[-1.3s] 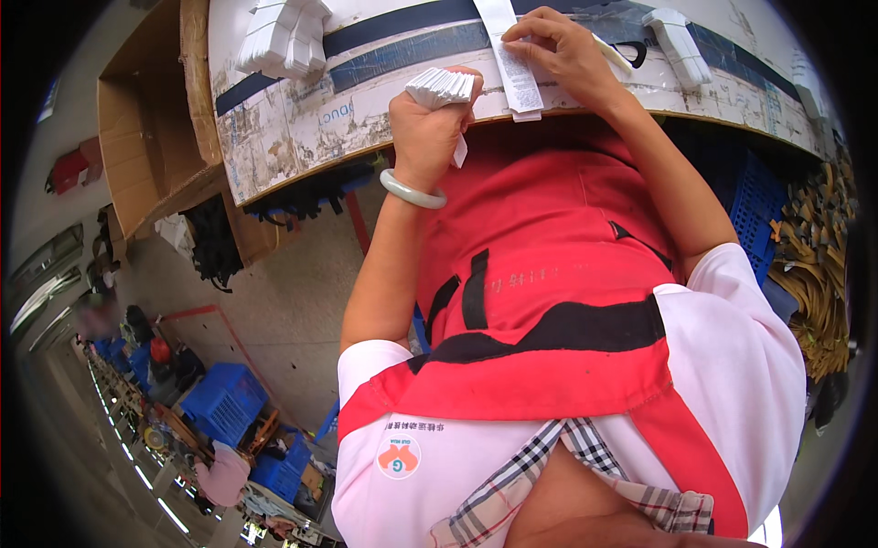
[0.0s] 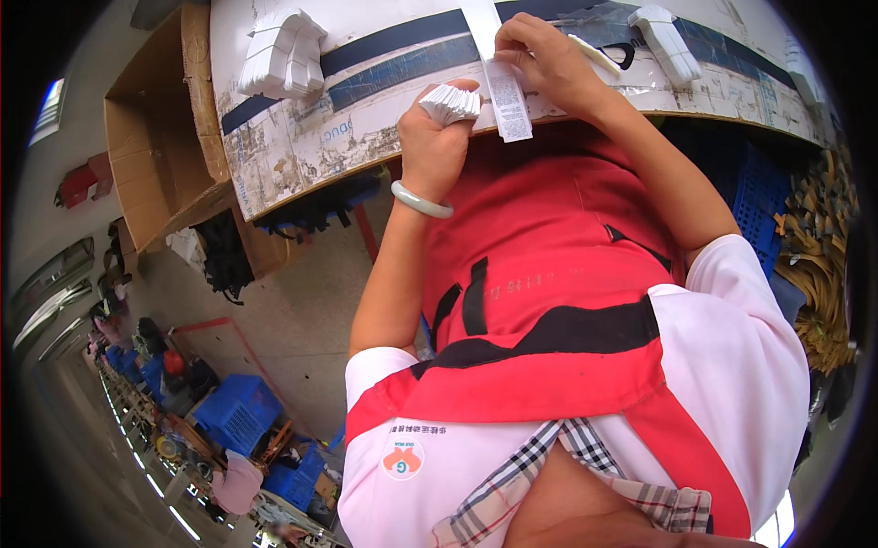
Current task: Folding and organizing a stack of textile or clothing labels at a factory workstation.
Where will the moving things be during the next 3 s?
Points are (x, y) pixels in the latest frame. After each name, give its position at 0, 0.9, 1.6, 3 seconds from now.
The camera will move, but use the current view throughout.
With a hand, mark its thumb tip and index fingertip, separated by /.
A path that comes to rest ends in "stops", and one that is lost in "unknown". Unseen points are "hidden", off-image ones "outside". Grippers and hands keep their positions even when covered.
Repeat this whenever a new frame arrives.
white printed label strip: (502, 75) (484, 108) (470, 166) hidden
white printed label strip: hidden (500, 83) (504, 83) (500, 130)
left hand: (474, 111)/(475, 91) (472, 107)/(474, 88) (484, 112)/(492, 104) (481, 112)/(483, 108)
right hand: (504, 54)/(506, 45) (497, 94)/(494, 82) (502, 64)/(500, 57) (503, 106)/(502, 107)

